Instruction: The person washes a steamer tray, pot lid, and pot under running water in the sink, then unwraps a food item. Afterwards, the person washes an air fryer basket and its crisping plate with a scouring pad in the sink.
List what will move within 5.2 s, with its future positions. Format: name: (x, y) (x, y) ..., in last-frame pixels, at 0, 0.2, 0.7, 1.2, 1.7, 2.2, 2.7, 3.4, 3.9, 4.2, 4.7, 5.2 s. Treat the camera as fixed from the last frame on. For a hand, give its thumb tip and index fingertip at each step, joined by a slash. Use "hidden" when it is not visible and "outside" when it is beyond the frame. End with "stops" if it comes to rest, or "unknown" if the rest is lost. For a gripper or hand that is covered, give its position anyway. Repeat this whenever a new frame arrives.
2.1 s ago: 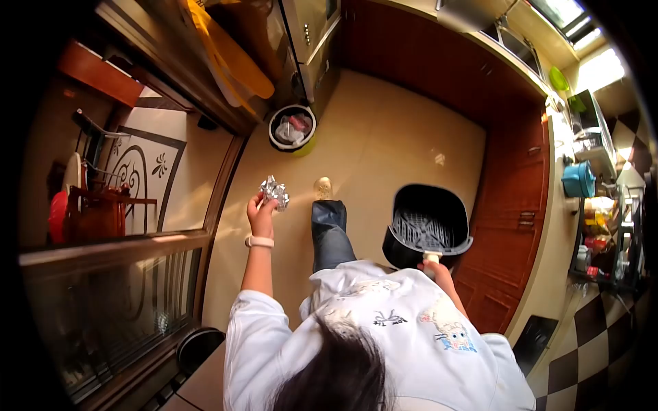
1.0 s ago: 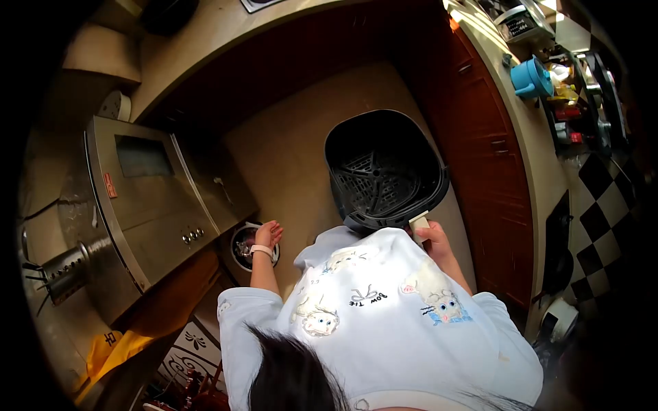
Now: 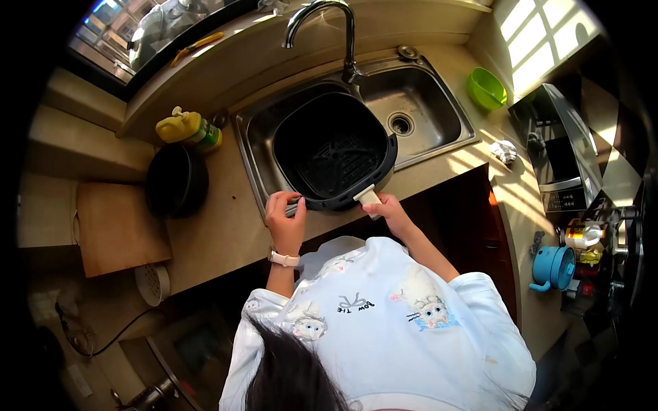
black air fryer basket: (332, 150) (329, 161) (339, 175) stops
black perforated crisping plate: (337, 164) (338, 163) (348, 178) (349, 178) (346, 178) (347, 176) (343, 176) (345, 174) (343, 177) (328, 168) (318, 167) (310, 178)
left hand: (300, 201)/(298, 198) (313, 181)/(310, 178) (353, 187)/(334, 171) (352, 186)/(330, 172) (335, 175)/(326, 166) (335, 177)/(329, 162) (332, 176)/(315, 157) (333, 175)/(326, 167) (332, 175)/(326, 170) (327, 163)/(324, 163) (324, 154)/(328, 161) (302, 146)/(315, 156)
right hand: (367, 206)/(363, 205) (373, 202)/(370, 203) (387, 216)/(379, 215) stops

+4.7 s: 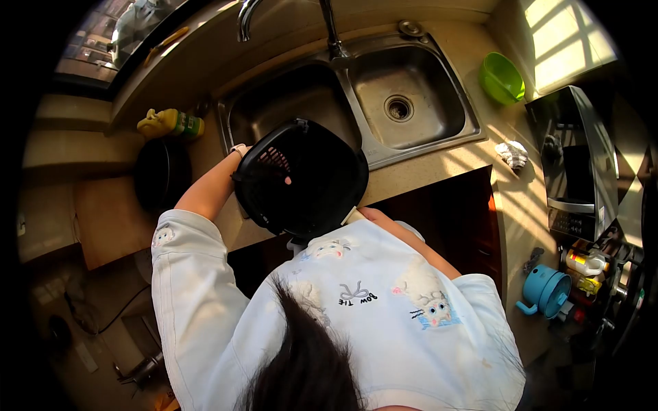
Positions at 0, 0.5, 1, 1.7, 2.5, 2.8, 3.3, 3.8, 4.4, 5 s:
black air fryer basket: (308, 179) (312, 178) (335, 172) (462, 145) (463, 137) stops
black perforated crisping plate: (276, 175) (274, 178) (293, 166) (263, 130) (248, 117) (248, 114) (239, 83) (249, 72) (243, 64) (217, 88)
left hand: (281, 161)/(288, 167) (268, 145)/(282, 155) (255, 152)/(273, 150) (195, 141)/(210, 128) (201, 132)/(213, 123) (218, 132)/(225, 120) (233, 118)/(230, 101) (242, 112)/(238, 94) (221, 89)/(219, 86) (208, 112)/(208, 107)
right hand: (350, 224)/(347, 219) (351, 225)/(347, 220) (366, 223)/(371, 215) (463, 204)/(465, 196) (473, 189)/(478, 184) (495, 176)/(505, 176) (328, 59)/(328, 65) (307, 60)/(305, 71) (281, 72)/(282, 65) (261, 82)/(264, 85)

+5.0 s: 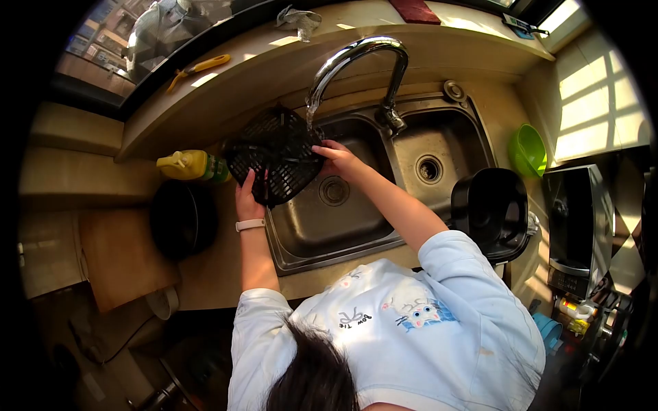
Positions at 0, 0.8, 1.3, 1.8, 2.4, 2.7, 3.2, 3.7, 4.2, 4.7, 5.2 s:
black perforated crisping plate: (275, 156) (329, 145) (325, 142) (306, 155) (315, 155) (322, 194) (323, 211) stops
steel wool scouring pad: (535, 307) (535, 307) (535, 307) (535, 307) hidden hidden hidden (568, 231) (204, 174) (201, 174) (221, 175)
left hand: (253, 171)/(250, 164) (307, 195)/(312, 161) (302, 170)/(273, 162) (303, 181)/(300, 174) (299, 177)/(306, 172) (311, 207)/(315, 202) (316, 228)/(317, 232) (217, 187)/(221, 182) (192, 133)/(196, 138) (187, 136)/(193, 136) (166, 136)/(175, 135)
right hand: (316, 148)/(314, 146) (356, 152)/(352, 139) (359, 151)/(357, 139) (494, 172)/(491, 169) (533, 286)/(538, 286) (543, 287)/(553, 287) (531, 299)/(539, 296) (585, 226)/(577, 208) (208, 160)/(207, 154) (201, 163)/(204, 154) (228, 164)/(226, 156)

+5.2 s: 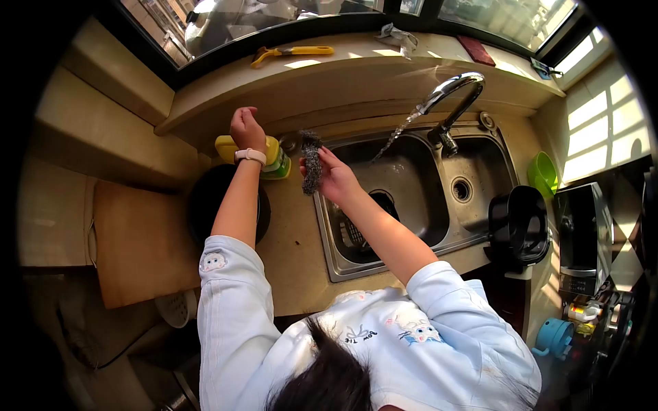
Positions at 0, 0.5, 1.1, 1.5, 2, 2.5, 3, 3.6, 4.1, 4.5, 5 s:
black perforated crisping plate: (362, 222) (371, 221) (374, 217) (384, 206) (389, 203) (393, 196) (391, 198) (391, 197) (396, 191) (376, 179) (378, 177)
steel wool scouring pad: (311, 162) (459, 172) (458, 163) (392, 220) (386, 214) (379, 210) (368, 189) (375, 178) (387, 166) (384, 205) (367, 219)
left hand: (245, 110)/(254, 111) (370, 235)/(361, 239) (361, 229)/(359, 226) (374, 236)/(371, 208) (378, 238)/(376, 207) (379, 237)/(377, 202) (378, 241)/(368, 202) (377, 237)/(372, 196) (380, 235)/(372, 192) (369, 222)/(351, 179) (361, 216)/(344, 178)
right hand: (321, 152)/(315, 145) (467, 169)/(459, 163) (459, 151)/(455, 144) (393, 224)/(387, 212) (388, 218)/(385, 205) (379, 219)/(381, 211) (367, 199)/(368, 188) (372, 196)/(373, 189) (386, 187)/(387, 179) (387, 216)/(386, 212) (376, 221)/(374, 220)

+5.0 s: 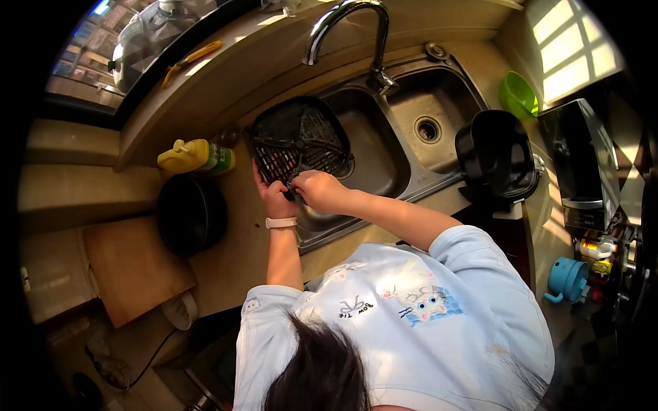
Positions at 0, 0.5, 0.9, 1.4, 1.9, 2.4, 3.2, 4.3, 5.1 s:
black perforated crisping plate: (300, 143) (299, 141) (303, 143) (304, 149) (313, 138) (311, 136) (298, 140) (328, 152) (290, 137)
steel wool scouring pad: (293, 189) (306, 175) (297, 179) (301, 183) (289, 165) (308, 175) (282, 113) (252, 130) (217, 155)
left hand: (285, 188)/(260, 156) (286, 186)/(273, 160) (273, 169)/(278, 162) (273, 174)/(277, 167) (267, 167)/(284, 155) (275, 166)/(280, 154) (265, 160)/(275, 146) (301, 181)/(287, 158) (268, 193)/(221, 183)
right hand: (301, 188)/(300, 187) (313, 191)/(310, 189) (309, 195)/(300, 190) (317, 200)/(307, 199) (309, 184)/(292, 180) (332, 182)/(328, 182) (309, 130)/(296, 122) (272, 155)/(265, 143) (269, 186)/(247, 176)

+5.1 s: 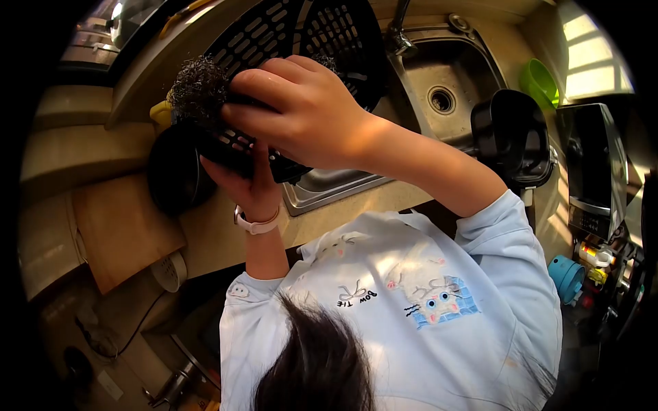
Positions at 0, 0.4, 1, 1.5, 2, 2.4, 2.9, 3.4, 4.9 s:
black perforated crisping plate: (293, 77) (301, 96) (293, 106) (303, 106) (276, 101) (273, 100) (324, 114) (331, 113) (326, 55)
steel wool scouring pad: (203, 90) (314, 21) (295, 122) (323, 50) (309, 119) (374, 105) (355, 87) (336, 70) (391, 54)
left hand: (262, 140)/(207, 126) (266, 133)/(234, 119) (269, 140)/(245, 129) (287, 141)/(263, 130) (260, 141)/(236, 134) (256, 143)/(230, 137) (265, 113)/(230, 109) (300, 81)/(296, 91) (298, 70)/(303, 69)
right hand: (263, 130)/(236, 115) (331, 55)/(329, 50) (306, 149)/(310, 136) (316, 68)/(322, 60) (317, 145)/(315, 134) (364, 98)/(378, 92) (354, 92)/(353, 89) (341, 81)/(338, 69) (398, 68)/(402, 53)

